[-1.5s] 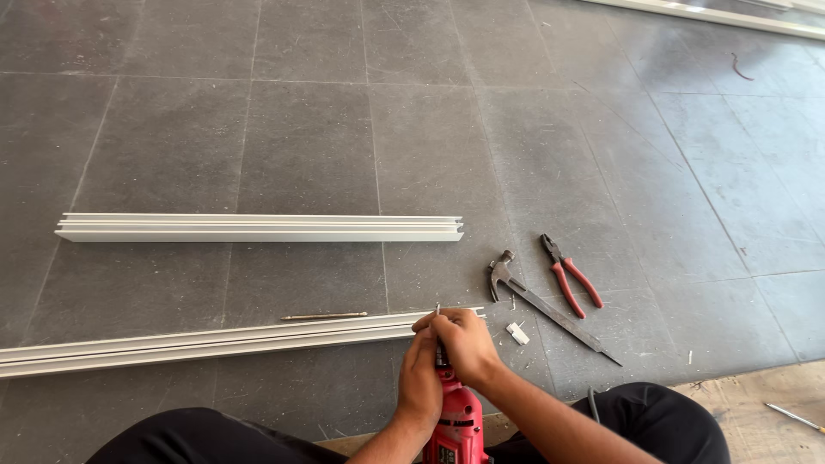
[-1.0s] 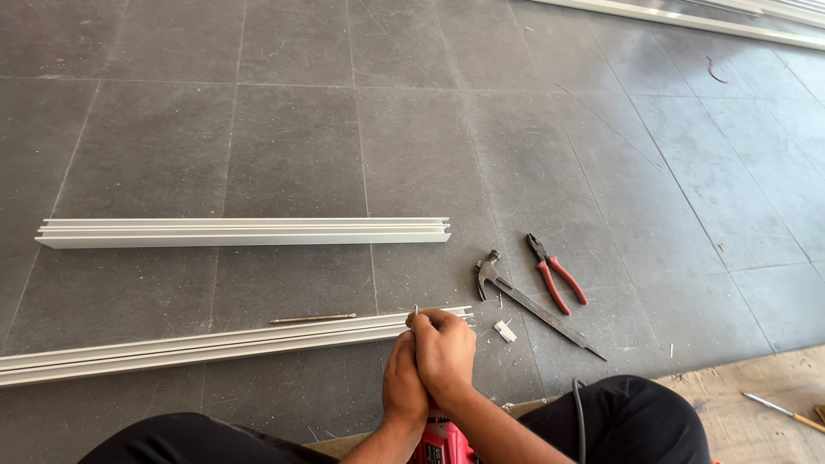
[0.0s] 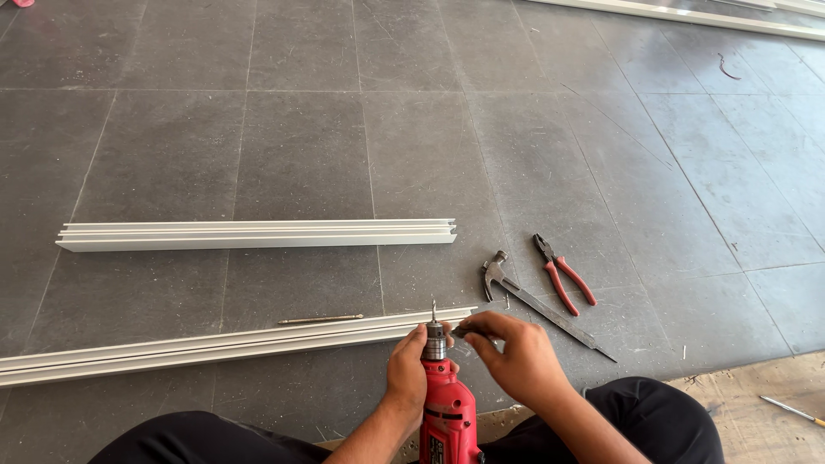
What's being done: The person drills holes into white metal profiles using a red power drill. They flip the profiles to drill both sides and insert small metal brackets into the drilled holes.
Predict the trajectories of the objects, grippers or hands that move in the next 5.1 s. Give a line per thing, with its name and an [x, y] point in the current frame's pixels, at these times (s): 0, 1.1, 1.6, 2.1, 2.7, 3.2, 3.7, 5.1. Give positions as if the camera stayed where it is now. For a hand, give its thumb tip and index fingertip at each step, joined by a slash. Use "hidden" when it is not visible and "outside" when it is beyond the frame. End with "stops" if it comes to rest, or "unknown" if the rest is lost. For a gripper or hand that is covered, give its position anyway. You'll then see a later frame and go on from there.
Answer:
red power drill: [446, 410] [453, 406] [450, 414] [445, 438] [448, 415] stops
black chuck key: [464, 331] hidden hidden hidden hidden [464, 326] [440, 333] hidden
right hand: [468, 337]/[464, 323] [417, 342]/[410, 270] [424, 329]/[418, 303] [429, 314]/[438, 307] [486, 343]/[471, 336] [469, 320]/[464, 331] [443, 341]/[451, 331] [386, 306]/[403, 319]

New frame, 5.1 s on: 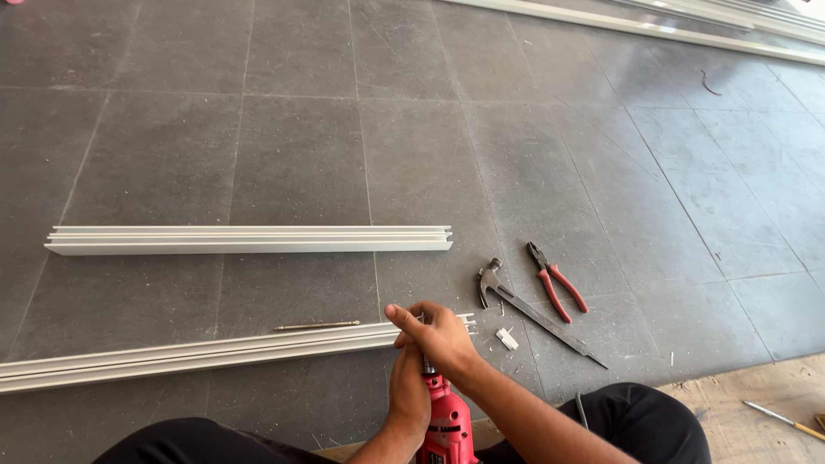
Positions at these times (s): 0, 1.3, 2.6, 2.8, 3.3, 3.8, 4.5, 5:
red power drill: [446, 420] [432, 452] [429, 408] [430, 411] [431, 410] [429, 390] [552, 278] [558, 310]
left hand: [406, 335]/[440, 340] [388, 352]/[423, 344] [415, 324]/[409, 347] [416, 328]/[409, 349] [410, 319]/[403, 339] [399, 309]/[397, 336] [430, 350]/[409, 292] [421, 339]/[410, 309]
right hand: [388, 310]/[403, 324] [415, 334]/[407, 320] [475, 425]/[477, 409] [479, 432]/[479, 414] [478, 444]/[477, 397] [454, 421]/[438, 384] [575, 314]/[553, 258] [587, 341]/[556, 286]

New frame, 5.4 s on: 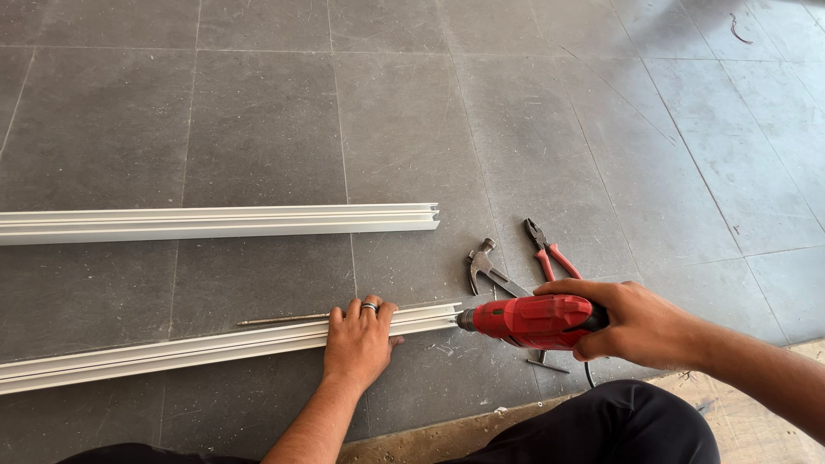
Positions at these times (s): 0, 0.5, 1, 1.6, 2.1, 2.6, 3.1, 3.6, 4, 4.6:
red power drill: [541, 321] [506, 312] [496, 319] [487, 319] [483, 323] [479, 317] [535, 296] [523, 299] [521, 297] [509, 298]
right hand: [568, 364]/[538, 290] [515, 349]/[496, 289] [513, 356]/[490, 292] [513, 356]/[480, 296] [513, 348]/[469, 304] [516, 343]/[464, 303] [556, 322]/[519, 265] [538, 328]/[508, 272] [538, 323]/[511, 273] [512, 323]/[505, 276]

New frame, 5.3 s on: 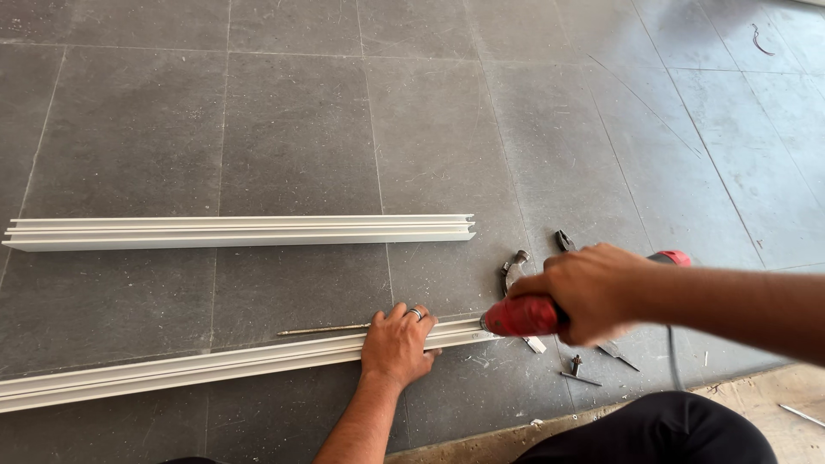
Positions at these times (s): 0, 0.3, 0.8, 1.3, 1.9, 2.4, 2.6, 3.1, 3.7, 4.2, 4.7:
red power drill: [531, 316] [536, 315] [671, 322] [674, 462] outside stops
long white metal profile: [247, 363] [247, 363] [247, 363] [247, 363] [247, 363] [224, 352] [215, 348] [201, 299] outside [379, 255] [286, 286]
left hand: [437, 356]/[431, 323] [439, 358]/[431, 323] [436, 352]/[431, 315] [435, 358]/[428, 320] [425, 355]/[399, 319] [430, 354]/[404, 312] [432, 334]/[407, 304] [130, 296]/[163, 302] outside [254, 340]/[263, 299] [404, 311]/[398, 278]
right hand: [576, 332]/[515, 303] [575, 340]/[516, 308] [691, 380]/[668, 308] [677, 459]/[695, 403] outside/[681, 410] [482, 362]/[475, 306] [481, 334]/[485, 297] [499, 295]/[502, 262] [519, 213]/[507, 182] [824, 147]/[723, 138] [549, 253]/[532, 256]

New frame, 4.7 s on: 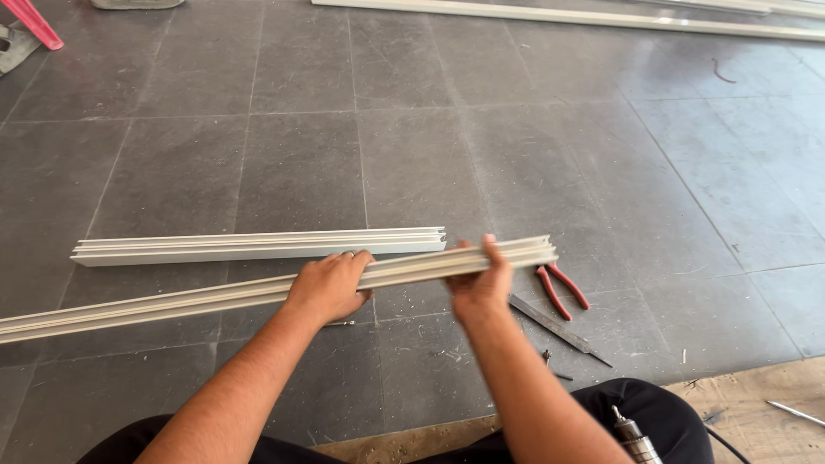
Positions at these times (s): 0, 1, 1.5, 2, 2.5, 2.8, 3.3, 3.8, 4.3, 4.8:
red power drill: [637, 443] outside [609, 370] [524, 313] [503, 313] [463, 310] [463, 310] [477, 275] [492, 283] [457, 293]
long white metal profile: [277, 290] [264, 349] [239, 350] stops
left hand: [366, 299]/[361, 272] [373, 352]/[370, 314] [398, 347]/[388, 315] stops
right hand: [485, 241]/[482, 250] outside/[731, 427] [629, 413]/[602, 339] [536, 335]/[515, 288] [512, 335]/[499, 293] [478, 331]/[457, 295] [482, 316]/[446, 298] [495, 294]/[460, 263] [506, 300]/[477, 265] [477, 308]/[453, 282]

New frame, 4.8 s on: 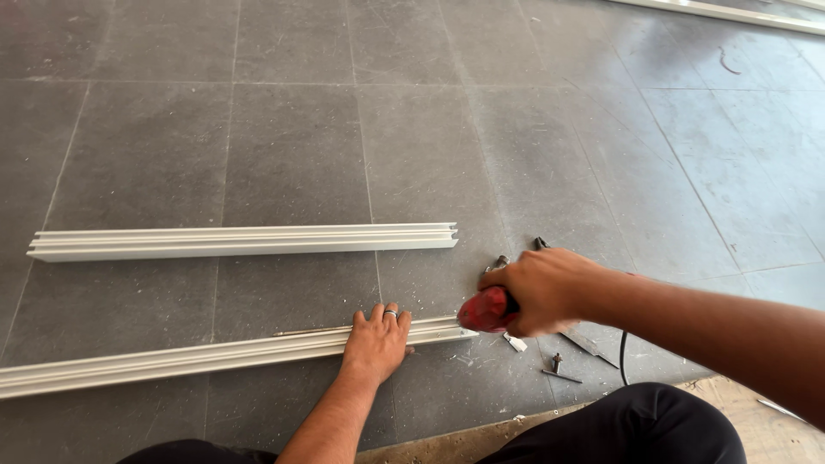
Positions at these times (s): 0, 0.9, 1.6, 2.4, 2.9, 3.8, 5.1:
red power drill: [492, 309] [626, 381] outside outside outside outside [533, 324]
long white metal profile: [239, 354] [239, 354] [243, 355] [239, 356] [232, 372] [250, 347] [234, 338]
left hand: [412, 352]/[400, 318] [413, 352]/[402, 317] [410, 350]/[404, 319] [409, 349]/[399, 313] [406, 383]/[404, 327] [387, 348]/[402, 321] [409, 341]/[387, 309]
right hand: [522, 332]/[490, 299] [633, 431]/[597, 361] outside/[618, 463] [476, 347]/[479, 295] [463, 338]/[465, 358] outside/[622, 438] [554, 348]/[532, 298]

